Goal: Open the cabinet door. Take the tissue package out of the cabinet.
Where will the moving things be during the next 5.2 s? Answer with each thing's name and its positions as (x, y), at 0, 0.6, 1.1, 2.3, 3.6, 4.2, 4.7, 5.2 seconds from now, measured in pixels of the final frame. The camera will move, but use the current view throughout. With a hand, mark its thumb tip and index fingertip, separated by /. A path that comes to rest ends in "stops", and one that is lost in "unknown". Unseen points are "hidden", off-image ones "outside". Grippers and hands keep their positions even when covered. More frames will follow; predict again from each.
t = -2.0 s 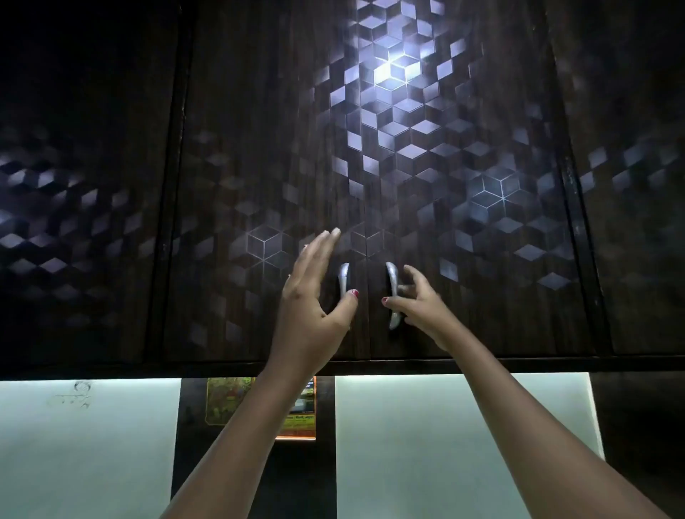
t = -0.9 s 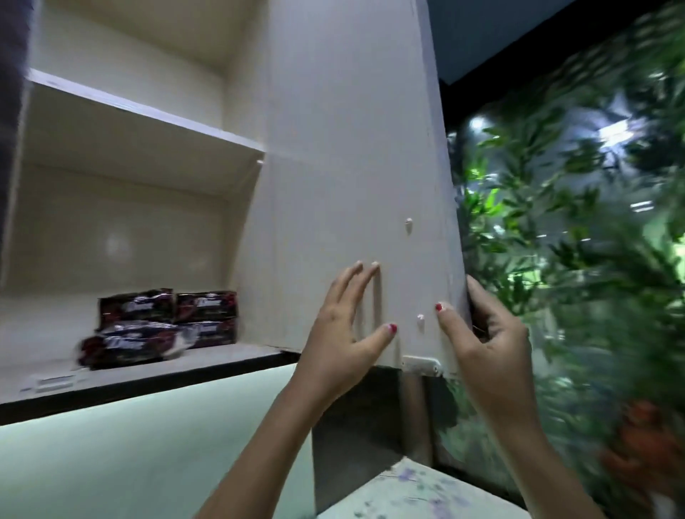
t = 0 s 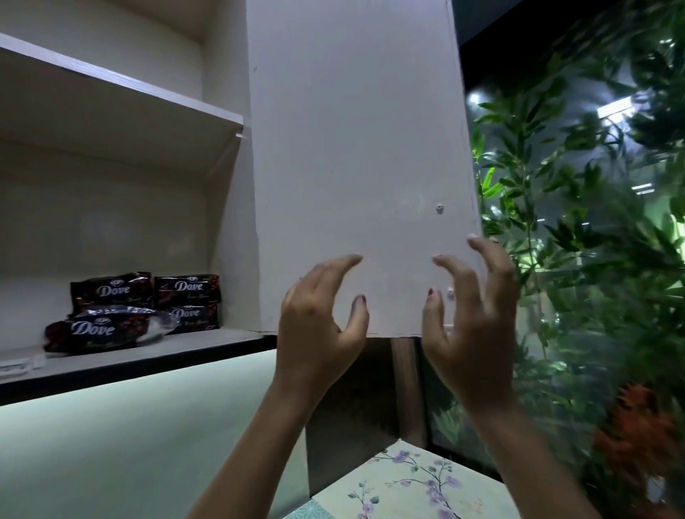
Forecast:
dark patterned cabinet door: (362, 166) (362, 166) (362, 166) (362, 166) (362, 166) (362, 166) (258, 203) (380, 189)
Dove plastic tissue package: (107, 330) (107, 330) (107, 330) (107, 330) (75, 322) outside outside (102, 306)
stack of white tissues: hidden hidden hidden hidden hidden outside outside (103, 296)
left hand: (359, 296)/(359, 254) outside outside unknown
right hand: (443, 288)/(446, 254) outside outside unknown

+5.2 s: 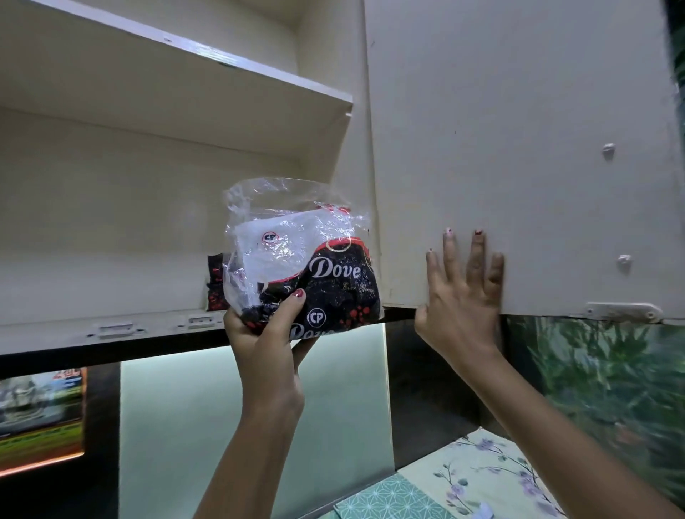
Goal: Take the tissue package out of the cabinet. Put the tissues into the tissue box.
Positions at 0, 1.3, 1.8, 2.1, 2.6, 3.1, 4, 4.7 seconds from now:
Dove plastic tissue package: (303, 264) outside outside outside outside outside stops
stack of white tissues: (294, 257) outside outside outside outside outside outside outside
left hand: (300, 294)/(266, 283) outside outside outside outside outside outside outside
right hand: (435, 307)/(438, 251) outside outside outside outside outside outside outside

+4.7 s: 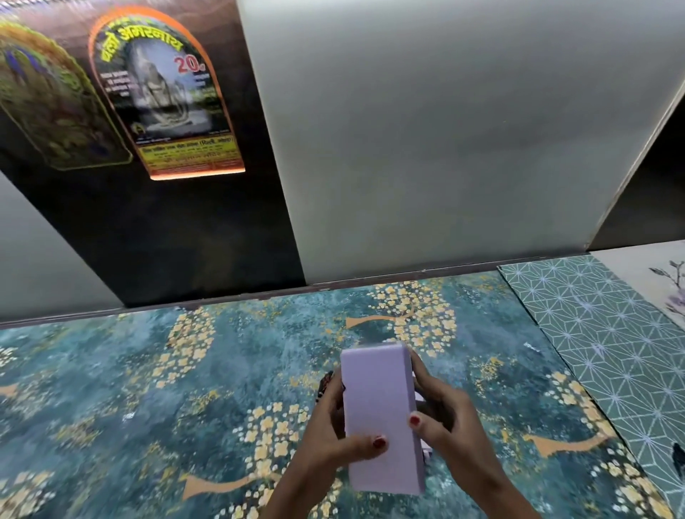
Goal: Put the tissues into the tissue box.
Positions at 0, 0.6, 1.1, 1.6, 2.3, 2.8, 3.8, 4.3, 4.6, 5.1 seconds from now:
stack of white tissues: (389, 409) (389, 409) (389, 409) (390, 406) (303, 388) (289, 393) (286, 401) (291, 403) stops
white tissue box with stickers: (378, 417) (271, 409) (293, 409) (280, 425) (280, 425) (280, 425) (280, 425) (280, 425) (276, 412) (292, 411)
square tissue box base lid: (413, 412) (495, 407) (467, 406) (472, 408) (472, 408) (472, 408) (472, 408) (472, 408) (472, 408) (465, 358)
left hand: (382, 482)/(375, 385) (230, 399)/(272, 390) (268, 398)/(269, 383) (382, 399)/(355, 395) (276, 387)/(278, 381) (273, 389)/(265, 392) (278, 424)/(291, 374) (277, 431)/(291, 385) (262, 397)/(260, 371) (260, 421)/(252, 400)
right hand: (413, 427)/(391, 360) (522, 376)/(489, 380) (485, 397)/(486, 383) (412, 419)/(420, 384) (336, 366)/(329, 371) (313, 386)/(316, 392) (304, 407)/(292, 370) (307, 404)/(300, 384) (385, 396)/(376, 370) (479, 373)/(479, 373)

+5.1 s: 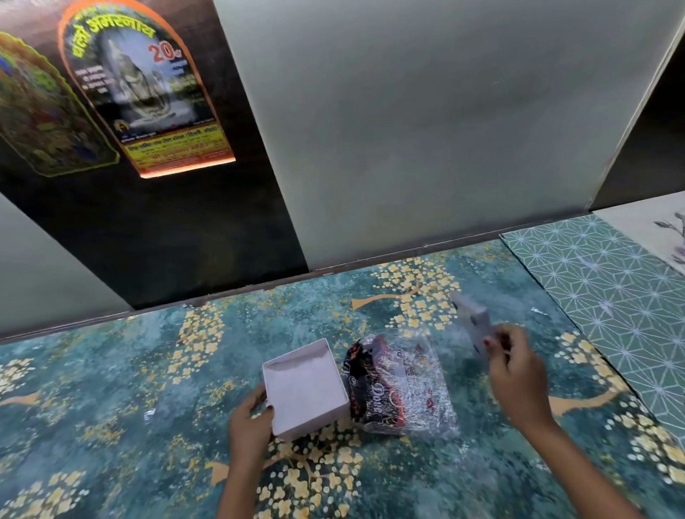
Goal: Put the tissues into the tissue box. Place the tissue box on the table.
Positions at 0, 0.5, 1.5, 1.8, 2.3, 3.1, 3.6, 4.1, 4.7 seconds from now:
white tissue box with stickers: (306, 391) (316, 416) (313, 409) (300, 364) (298, 352) (342, 310) (338, 264) (348, 268) (348, 268)
square tissue box base lid: (473, 326) (319, 391) (319, 390) (313, 380) hidden hidden hidden hidden hidden
left hand: (277, 406)/(266, 387) (280, 396)/(276, 384) (290, 391)/(274, 375) (274, 355)/(289, 358) (266, 359)/(278, 339) (319, 299)/(315, 296) (315, 289)/(314, 284) (318, 315)/(325, 314) (376, 387)/(365, 341)
right hand: (488, 339)/(488, 339) (346, 358)/(338, 370) (338, 368)/(344, 340) (326, 370)/(328, 336) (327, 350)/(341, 329) (355, 301)/(364, 297) (349, 264)/(353, 271) (351, 267)/(365, 253) (373, 315)/(384, 287)

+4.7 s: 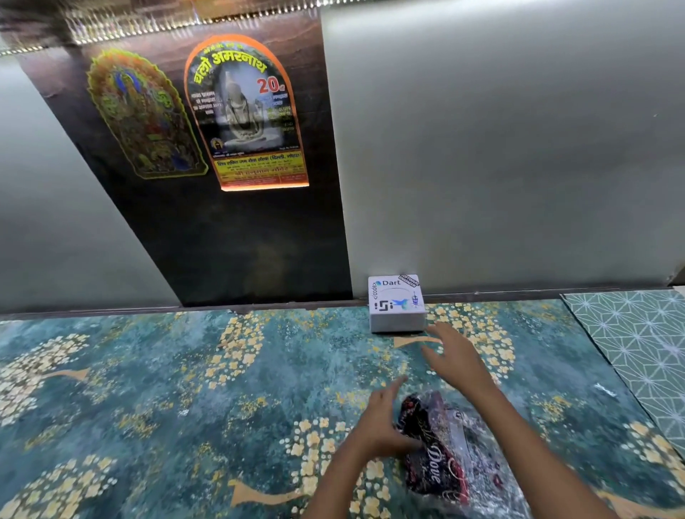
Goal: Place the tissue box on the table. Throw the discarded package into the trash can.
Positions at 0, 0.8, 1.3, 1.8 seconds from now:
Dove plastic tissue package: (458, 452) outside hidden outside
left hand: (415, 439)/(407, 385) outside unknown
right hand: (420, 359)/(433, 332) outside unknown

